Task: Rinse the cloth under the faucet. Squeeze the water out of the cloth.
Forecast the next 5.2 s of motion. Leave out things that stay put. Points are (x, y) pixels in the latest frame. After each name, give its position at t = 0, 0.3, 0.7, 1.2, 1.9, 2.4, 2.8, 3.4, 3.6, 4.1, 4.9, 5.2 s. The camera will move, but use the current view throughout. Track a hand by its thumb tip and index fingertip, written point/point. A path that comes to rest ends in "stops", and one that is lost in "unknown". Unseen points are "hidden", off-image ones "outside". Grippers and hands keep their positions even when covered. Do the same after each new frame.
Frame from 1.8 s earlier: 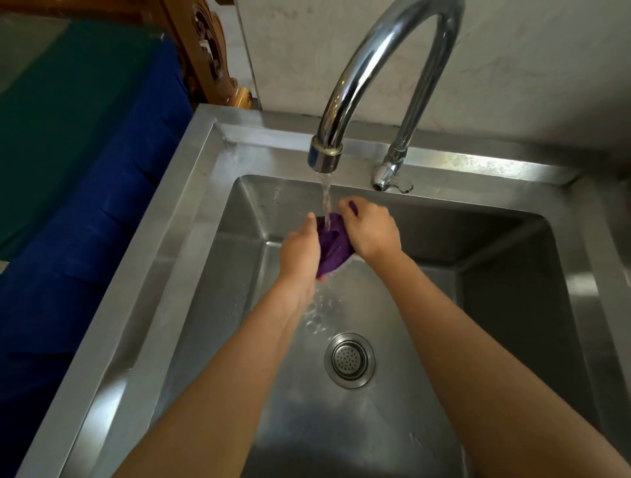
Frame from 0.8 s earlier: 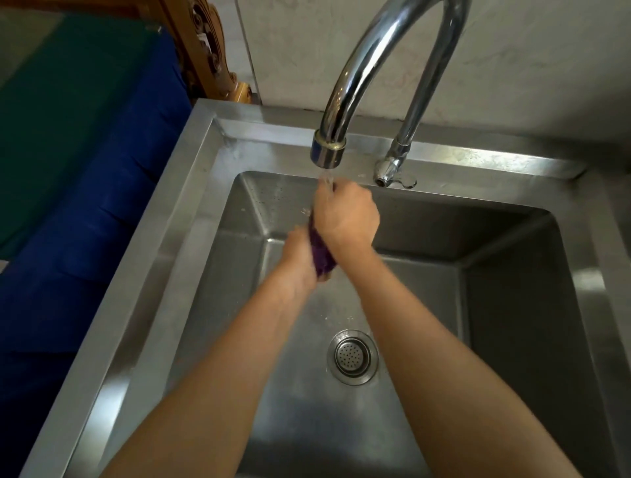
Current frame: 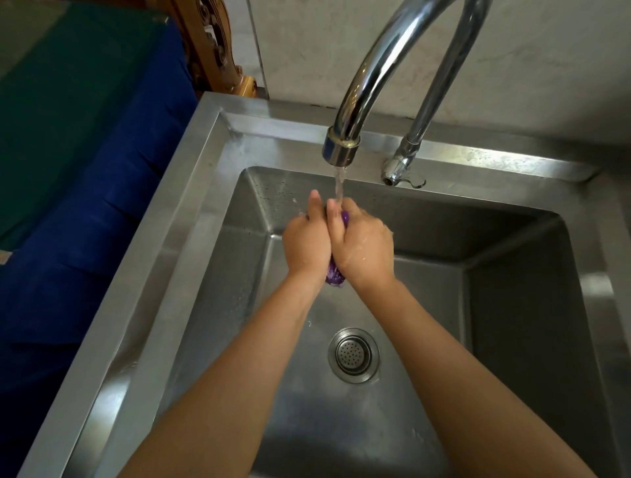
purple cloth: (335, 271) (338, 267) (347, 249) (354, 253) (358, 252) (344, 255) (343, 268) (338, 267) (346, 267) (346, 263) (345, 273) (351, 269)
left hand: (315, 188)/(343, 225) (317, 195)/(336, 235) (326, 207)/(341, 233) (332, 209)/(352, 229) (346, 214)/(353, 230) (340, 240)/(338, 231) (335, 252)/(333, 233) (316, 248)/(296, 229) (340, 249)/(335, 223) (340, 247)/(335, 237) (325, 235)/(342, 262) (339, 229)/(341, 262)
right hand: (330, 198)/(335, 216) (346, 194)/(340, 218) (371, 192)/(353, 217) (401, 162)/(394, 180) (409, 170)/(389, 181) (366, 251)/(366, 240) (364, 252)/(345, 257) (366, 268)/(361, 239) (364, 262)/(364, 249) (366, 248)/(363, 220) (357, 236)/(356, 258) (363, 226)/(355, 258)

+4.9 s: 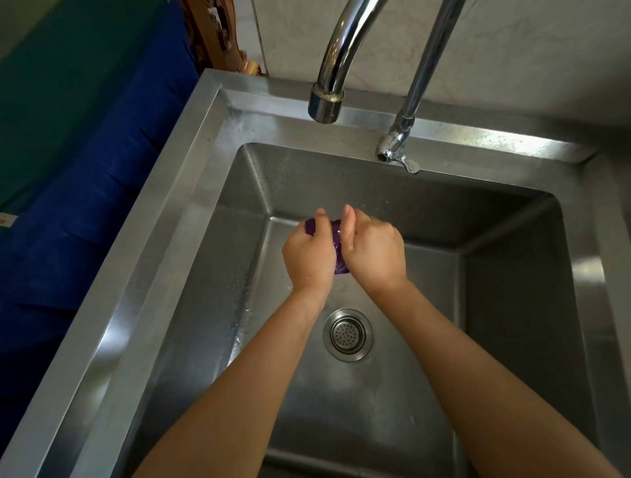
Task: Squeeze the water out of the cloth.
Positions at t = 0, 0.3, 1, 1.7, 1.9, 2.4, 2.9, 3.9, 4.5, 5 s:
purple cloth: (336, 244) (342, 240) (342, 215) (334, 221) (342, 222) (337, 229) (333, 239) (346, 231) (342, 252) (333, 252)
left hand: (318, 207)/(334, 233) (330, 199)/(332, 232) (318, 212)/(334, 212) (326, 187)/(325, 194) (336, 199)/(351, 195) (332, 180)/(325, 166) (310, 176)/(318, 211) (320, 168)/(330, 202) (341, 194)/(335, 227) (323, 189)/(316, 222)
right hand: (348, 206)/(348, 231) (356, 198)/(347, 231) (366, 216)/(356, 211) (318, 262)/(341, 194) (329, 235)/(345, 186) (355, 218)/(355, 233) (345, 223)/(342, 231) (368, 208)/(351, 245) (353, 249)/(346, 261) (342, 243)/(341, 255)

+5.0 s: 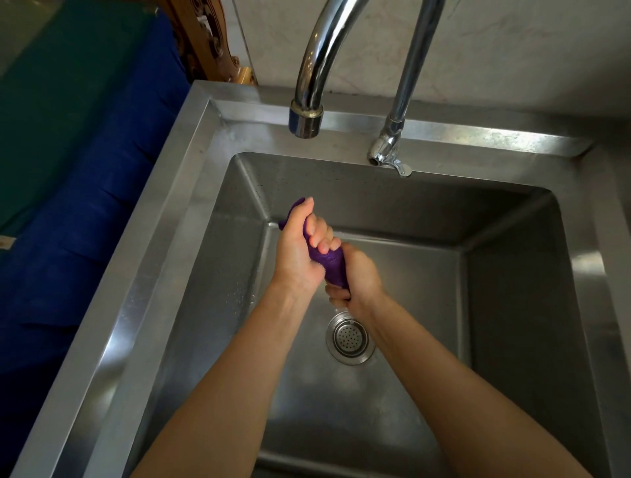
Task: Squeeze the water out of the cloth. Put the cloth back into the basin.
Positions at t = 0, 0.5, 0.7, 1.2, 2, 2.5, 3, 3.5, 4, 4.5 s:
purple cloth: (328, 259) (320, 243) (315, 243) (325, 238) (329, 245) (367, 284) (434, 240) outside hidden hidden
left hand: (315, 197)/(309, 231) (287, 209)/(295, 222) (292, 210)/(293, 228) (304, 191)/(302, 220) (302, 183)/(319, 208) (349, 207)/(346, 235) (396, 201)/(393, 200) outside unknown
right hand: (337, 249)/(336, 262) (304, 250)/(311, 211) (331, 216)/(332, 237) (349, 205)/(340, 233) (356, 219)/(338, 226) (392, 231)/(390, 267) (494, 224)/(498, 223) outside unknown

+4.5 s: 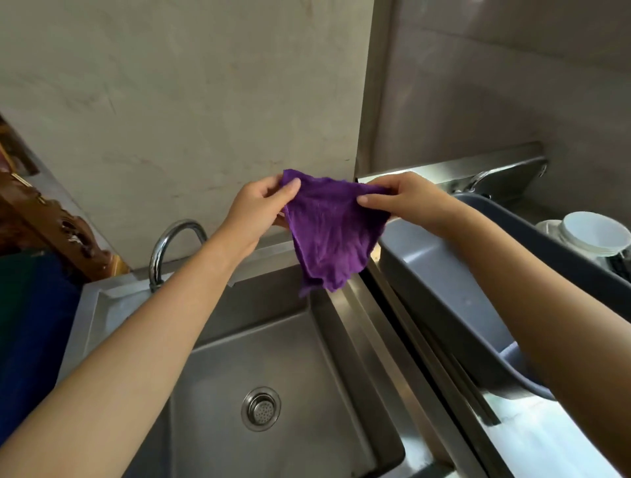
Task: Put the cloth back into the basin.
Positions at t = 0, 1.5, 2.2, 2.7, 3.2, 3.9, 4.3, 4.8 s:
purple cloth: (331, 229) (465, 212) (464, 226) (488, 220) (502, 228) (495, 256) (492, 262) (463, 266)
left hand: (299, 182)/(306, 181) (433, 172)/(426, 162) (394, 204)/(395, 196) (438, 180)/(447, 186) (509, 186)/(516, 193) (476, 238)/(482, 246) (481, 222)/(483, 226) (457, 227)/(450, 231)
right hand: (359, 199)/(354, 199) (511, 186)/(512, 195) (561, 196)/(568, 200) (558, 167)/(548, 181) (543, 198)/(519, 192) (514, 222)/(502, 228) (517, 259)/(507, 260) (493, 262)/(496, 263)

